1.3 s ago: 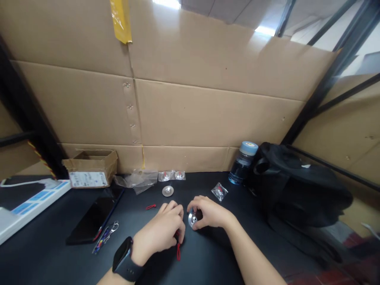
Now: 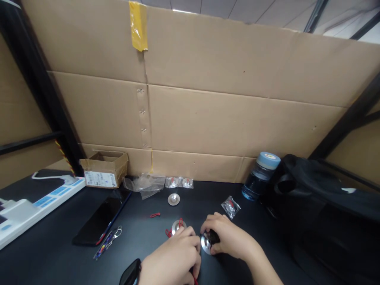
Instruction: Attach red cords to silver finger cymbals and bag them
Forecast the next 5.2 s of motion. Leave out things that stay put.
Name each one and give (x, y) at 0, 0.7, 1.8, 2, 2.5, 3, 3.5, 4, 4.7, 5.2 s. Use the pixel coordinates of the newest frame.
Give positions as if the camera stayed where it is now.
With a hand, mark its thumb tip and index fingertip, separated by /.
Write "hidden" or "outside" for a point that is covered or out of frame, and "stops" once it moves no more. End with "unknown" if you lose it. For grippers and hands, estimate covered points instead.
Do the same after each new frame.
silver finger cymbal: (206, 243) (203, 248) (194, 213) (193, 212) stops
red cord loop: (195, 280) (194, 221) hidden hidden hidden (191, 212) (190, 213) hidden hidden hidden
left hand: outside/(199, 284) (193, 222)/(192, 226) (190, 216)/(194, 216) (190, 215)/(194, 214) (186, 212)/(191, 213) (190, 211)/(192, 213) (191, 213)/(195, 216) (187, 213)/(190, 215) stops
right hand: (212, 257)/(202, 237) (216, 262)/(196, 242) (196, 223)/(196, 202) (195, 225)/(195, 203) (191, 223)/(195, 207) (193, 216)/(192, 220) (198, 209)/(198, 211) (194, 218)/(196, 212) (194, 214)/(193, 213) (196, 212)/(192, 213)

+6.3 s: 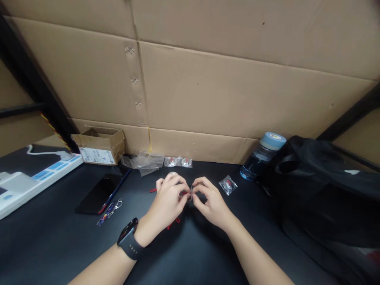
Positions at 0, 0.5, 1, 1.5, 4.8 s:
silver finger cymbal: (192, 194) (195, 192) (196, 195) (189, 189) (194, 207)
red cord loop: hidden (191, 191) (192, 192) (190, 188) (198, 202)
left hand: (186, 193)/(190, 196) (190, 192)/(192, 190) (193, 205)/(197, 184) (190, 198)/(190, 182) (190, 184)/(193, 142)
right hand: (195, 195)/(192, 197) (197, 195)/(196, 196) (197, 194)/(195, 196) (200, 192)/(198, 195) (196, 203)/(195, 198)

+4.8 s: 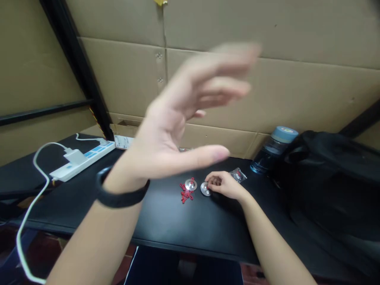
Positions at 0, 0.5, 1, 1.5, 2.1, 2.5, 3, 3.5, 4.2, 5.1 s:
silver finger cymbal: (205, 189) (207, 176) (207, 176) (207, 179) (206, 180) (206, 179) (208, 176) (212, 173) (211, 174) (206, 171)
red cord loop: (209, 185) (211, 174) (210, 173) (211, 176) (210, 176) (210, 175) (213, 174) (216, 170) (215, 172) (209, 169)
silver finger cymbal with red cord: (191, 184) (191, 184) (191, 184) (191, 184) (191, 184) (191, 184) (191, 184) (191, 184) (191, 185) (204, 170)
silver finger cymbal: hidden (187, 165) (187, 165) (186, 164) (186, 165) (186, 166) (186, 165) (190, 169) (198, 169) (198, 169)
left hand: (208, 148)/(211, 119) (186, 162)/(189, 157) (188, 163)/(191, 157) (189, 164)/(190, 158) (187, 164)/(189, 163) (190, 165)/(192, 165) (188, 166)/(190, 164) (192, 170)/(195, 168) (197, 182)/(194, 177) (202, 169)/(200, 170)
right hand: (207, 186)/(206, 182) (210, 175)/(208, 174) (210, 175)/(208, 175) (209, 179)/(207, 179) (209, 180)/(207, 179) (208, 179)/(206, 179) (212, 176)/(210, 176) (216, 172)/(214, 173) (214, 175)/(212, 172) (206, 169)/(209, 171)

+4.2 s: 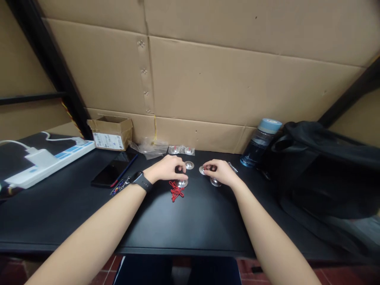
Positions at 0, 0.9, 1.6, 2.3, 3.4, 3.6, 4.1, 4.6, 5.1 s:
silver finger cymbal: (203, 169) (197, 166) (200, 167) (203, 163) (204, 160) (205, 159) (206, 159) (206, 161) (205, 166)
red cord loop: (207, 167) (200, 163) hidden hidden (208, 161) (209, 161) (211, 160) (210, 161) (209, 164)
silver finger cymbal with red cord: (182, 182) (194, 164) (198, 167) (201, 163) (202, 160) (203, 159) (205, 159) (205, 162) (204, 166)
small clear plastic bag: hidden hidden hidden hidden (182, 151) (186, 156) (191, 164) (194, 163) (194, 164)
left hand: (189, 178)/(185, 174) (193, 163)/(191, 165) (195, 169)/(197, 168) (166, 158)/(168, 156) (185, 159)/(188, 158) (186, 160)/(191, 158) (188, 167)/(192, 168) (197, 183)/(202, 179) (195, 181)/(198, 180)
right hand: (205, 170)/(203, 168) (197, 163)/(200, 165) (199, 163)/(195, 160) (202, 160)/(200, 155) (201, 166)/(201, 153) (201, 164)/(202, 153) (204, 163)/(211, 159) (205, 167)/(210, 162) (203, 174)/(206, 169)

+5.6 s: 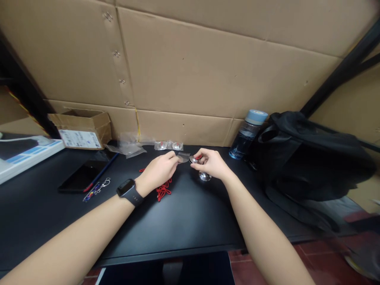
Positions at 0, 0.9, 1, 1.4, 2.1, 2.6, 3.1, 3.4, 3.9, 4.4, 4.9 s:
silver finger cymbal: (194, 160) (194, 157) (194, 158) (195, 157) (195, 171) (191, 173) (189, 168) (190, 172) (187, 170) (188, 170) (184, 170)
red cord loop: (197, 158) (199, 156) (200, 156) (199, 156) (198, 168) (194, 170) (194, 166) (195, 169) (193, 169) (192, 167) (189, 168)
silver finger cymbal with red cord: (193, 161) (193, 158) (193, 159) (193, 158) (194, 172) (191, 175) (188, 169) (189, 173) (187, 171) (187, 171) (184, 171)
small clear plastic bag: (182, 158) (179, 155) (178, 152) (182, 154) (182, 168) (183, 167) (178, 163) stops
left hand: (177, 163)/(181, 163) (178, 161)/(184, 158) (175, 158)/(184, 148) (174, 159)/(187, 151) (183, 178)/(187, 174) (181, 178)/(186, 173) (182, 178)/(187, 173) (182, 178)/(187, 175) (182, 180)/(187, 180) (183, 184)/(190, 182) (186, 187)/(190, 181)
right hand: (192, 166)/(195, 161) (192, 164)/(196, 159) (192, 164)/(196, 159) (193, 164)/(196, 158) (196, 176)/(195, 172) (195, 179)/(188, 174) (193, 173)/(189, 168) (194, 176)/(190, 172) (189, 176)/(189, 170) (193, 173)/(190, 170) (188, 172)/(187, 170)

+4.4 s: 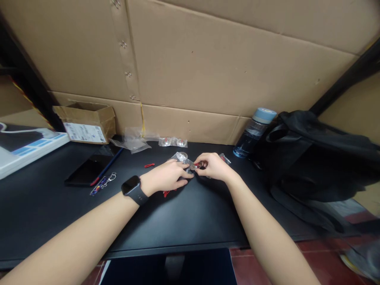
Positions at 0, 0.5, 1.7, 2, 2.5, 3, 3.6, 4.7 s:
silver finger cymbal: (192, 167) (189, 167) hidden hidden (190, 162) (187, 156) (188, 158) (189, 154)
silver finger cymbal with red cord: (192, 168) (189, 168) hidden hidden (189, 162) (186, 156) (187, 159) (189, 155)
small clear plastic bag: (183, 162) (182, 159) (184, 157) (185, 157) (187, 159) (186, 155) (187, 156) (188, 153)
left hand: (188, 181)/(194, 179) (190, 184)/(194, 178) (191, 178)/(191, 181) (189, 177)/(190, 180) (180, 159)/(180, 159) (182, 154)/(181, 156) (183, 156)/(180, 150) (182, 155)/(181, 156)
right hand: (198, 171)/(194, 168) (193, 169)/(192, 167) (190, 161)/(187, 154) (188, 160)/(186, 154) (195, 158)/(188, 157) (193, 156)/(192, 157) (195, 158)/(196, 149) (194, 153)/(193, 157)

